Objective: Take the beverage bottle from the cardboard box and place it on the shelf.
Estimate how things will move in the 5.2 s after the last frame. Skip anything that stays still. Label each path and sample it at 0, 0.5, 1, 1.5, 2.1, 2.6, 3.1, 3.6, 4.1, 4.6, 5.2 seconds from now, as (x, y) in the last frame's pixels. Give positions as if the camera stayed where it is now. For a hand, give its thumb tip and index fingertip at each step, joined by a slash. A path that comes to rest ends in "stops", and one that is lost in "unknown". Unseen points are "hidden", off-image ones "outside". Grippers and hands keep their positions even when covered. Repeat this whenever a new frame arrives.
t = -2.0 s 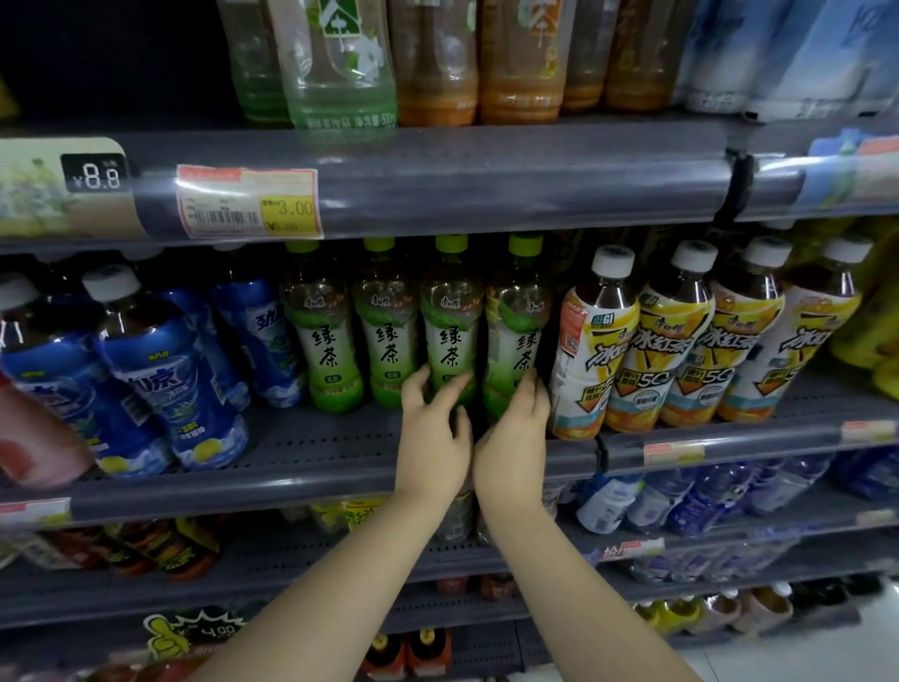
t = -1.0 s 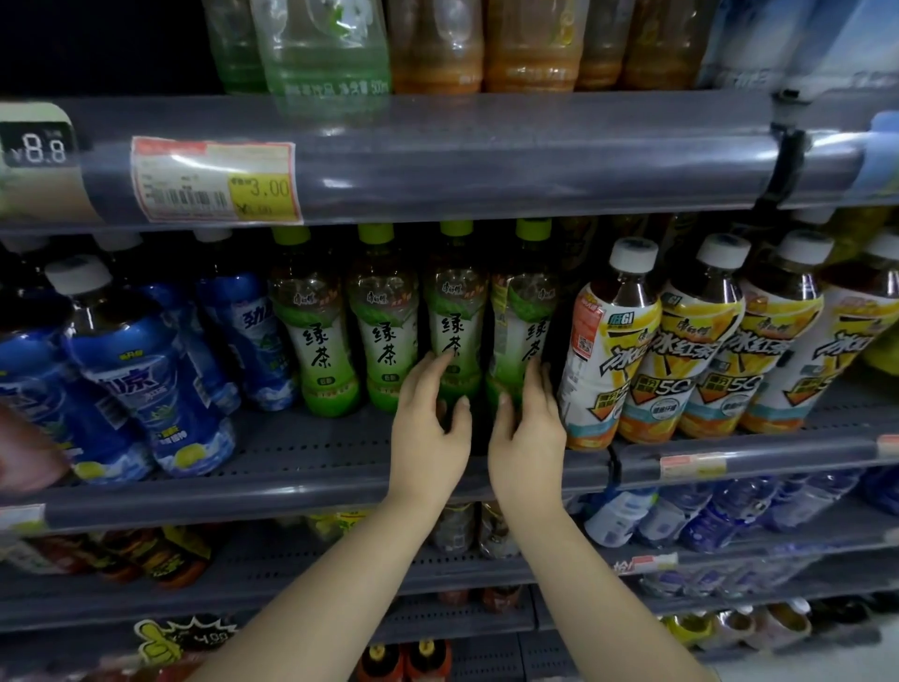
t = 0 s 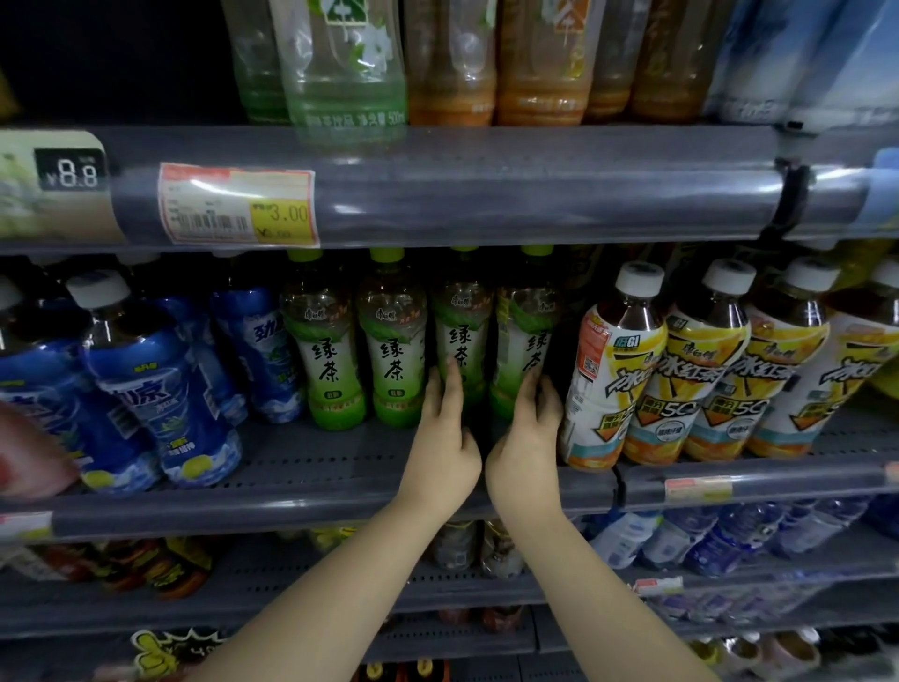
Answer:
left hand: (468, 424)/(449, 348) (457, 433)/(438, 370) (374, 476)/(371, 418) (145, 553)/(149, 507) outside outside outside outside outside outside outside
right hand: (511, 433)/(536, 366) (513, 433)/(530, 385) (467, 456)/(498, 408) (182, 524)/(180, 495) outside outside outside outside outside outside outside

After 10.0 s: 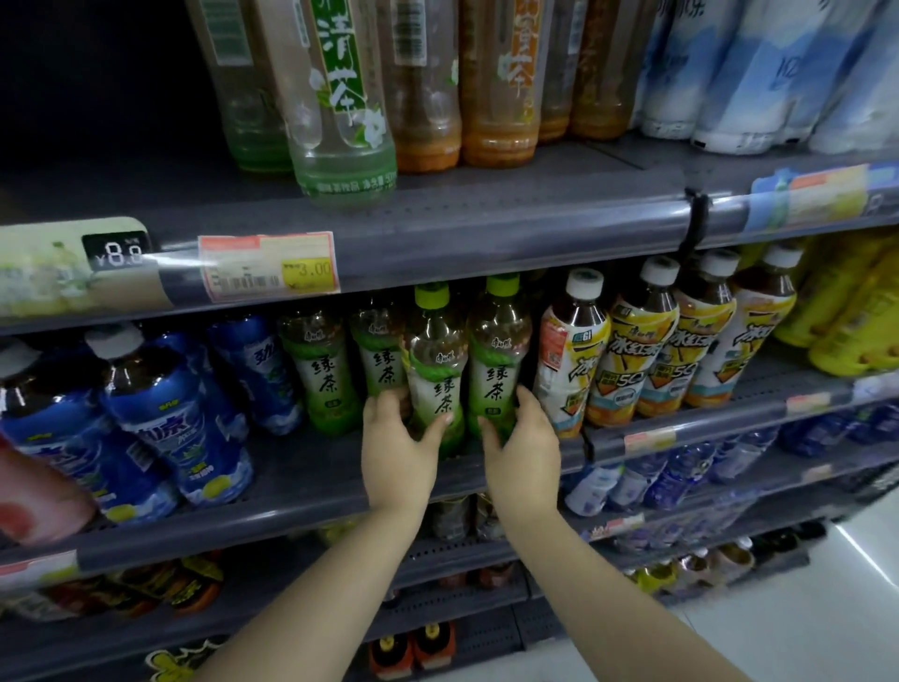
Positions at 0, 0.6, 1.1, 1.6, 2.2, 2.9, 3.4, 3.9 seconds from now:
green tea bottle with green cap: (320, 366) (320, 366) (320, 366) (320, 366) (312, 367) (285, 394) (291, 398) (298, 400)
green tea bottle with green cap: (381, 352) (381, 352) (381, 352) (381, 352) (364, 358) (345, 385) (350, 394) (360, 394)
left hand: (453, 409)/(415, 389) (457, 412)/(421, 379) (446, 418)/(428, 396) (346, 416)/(303, 392) (344, 385)/(308, 364) (325, 427)/(290, 398) (331, 428)/(289, 395) (338, 432)/(293, 397)
right hand: (482, 414)/(520, 380) (489, 419)/(520, 382) (501, 410)/(526, 391) (363, 443)/(403, 393) (366, 376)/(416, 345) (368, 430)/(369, 369) (362, 423)/(407, 387) (367, 425)/(412, 387)

